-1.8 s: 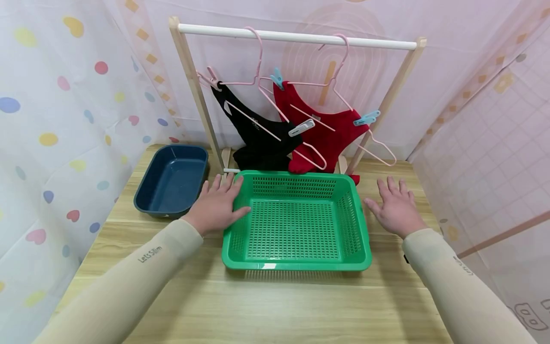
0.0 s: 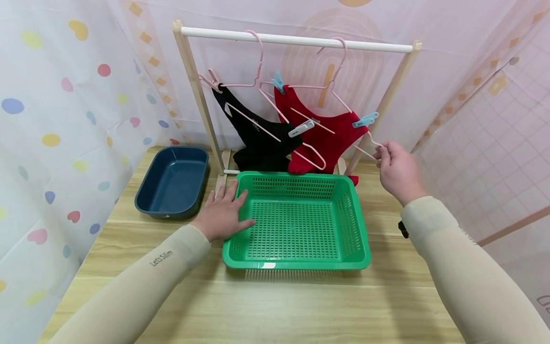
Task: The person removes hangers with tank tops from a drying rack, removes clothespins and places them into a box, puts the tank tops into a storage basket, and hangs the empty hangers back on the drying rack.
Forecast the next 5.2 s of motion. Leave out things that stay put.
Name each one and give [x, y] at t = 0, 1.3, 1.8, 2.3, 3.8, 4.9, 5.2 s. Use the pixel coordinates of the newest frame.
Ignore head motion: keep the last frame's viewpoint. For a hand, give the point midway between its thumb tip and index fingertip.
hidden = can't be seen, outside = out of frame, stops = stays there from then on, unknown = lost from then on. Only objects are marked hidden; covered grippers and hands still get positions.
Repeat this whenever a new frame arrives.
pink wire hanger: [331, 90] [345, 85] [359, 82] [369, 88] [391, 132] [368, 170] [359, 175]
red tank top: [323, 137] [329, 137] [336, 136] [342, 140] [352, 168] [339, 185] [336, 188]
light blue clothespin: [278, 83] [285, 78] [298, 71] [304, 76] [323, 124] [305, 174] [299, 183]
right hand: [364, 149] [380, 146] [390, 148] [398, 154] [421, 195] [412, 215] [407, 216]

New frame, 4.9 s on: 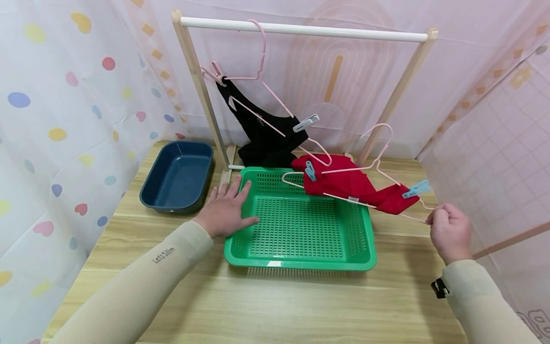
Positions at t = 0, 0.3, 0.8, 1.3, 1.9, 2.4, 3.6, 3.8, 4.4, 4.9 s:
pink wire hanger: [376, 168] [367, 173] [353, 180] [340, 183] [329, 186] [333, 182] [324, 182] [321, 184] [325, 186] [327, 188]
red tank top: [345, 183] [342, 186] [335, 191] [327, 192] [323, 194] [322, 193] [314, 194] [314, 194] [316, 196] [317, 198]
light blue clothespin: [310, 171] [304, 180] [291, 190] [279, 197] [265, 203] [265, 198] [255, 203] [255, 203] [258, 208] [263, 209]
right hand: [420, 215] [415, 216] [403, 218] [393, 219] [383, 218] [384, 217] [379, 212] [377, 213] [379, 215] [381, 217]

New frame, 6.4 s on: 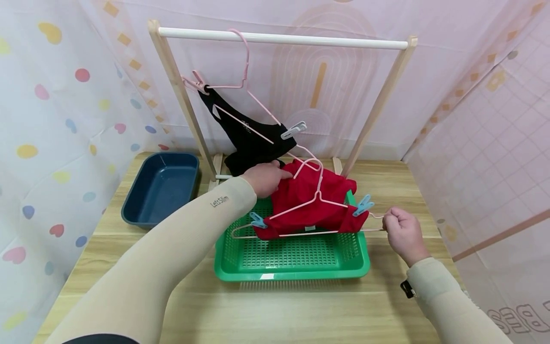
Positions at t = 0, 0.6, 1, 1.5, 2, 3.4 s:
left hand: [274, 181] [272, 178] [274, 177] [274, 176] [269, 177] [255, 192]
right hand: [373, 220] [373, 222] [374, 221] [372, 220] [371, 220] [355, 231]

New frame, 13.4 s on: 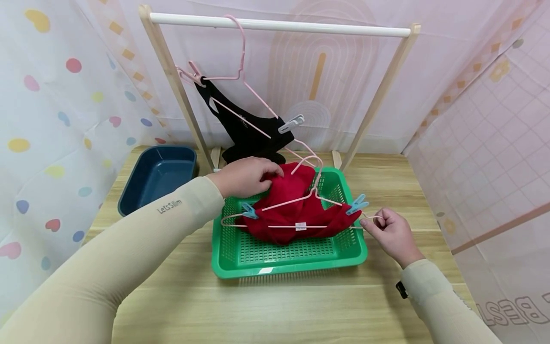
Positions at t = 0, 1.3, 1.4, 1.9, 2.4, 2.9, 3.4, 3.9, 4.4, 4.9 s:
light blue clothespin: [249, 211] [249, 215] [248, 216] [247, 214] [245, 209] [246, 205] [244, 203] stops
left hand: [265, 179] [259, 178] [260, 180] [252, 189] [241, 187] [234, 200] [234, 206] [232, 203] stops

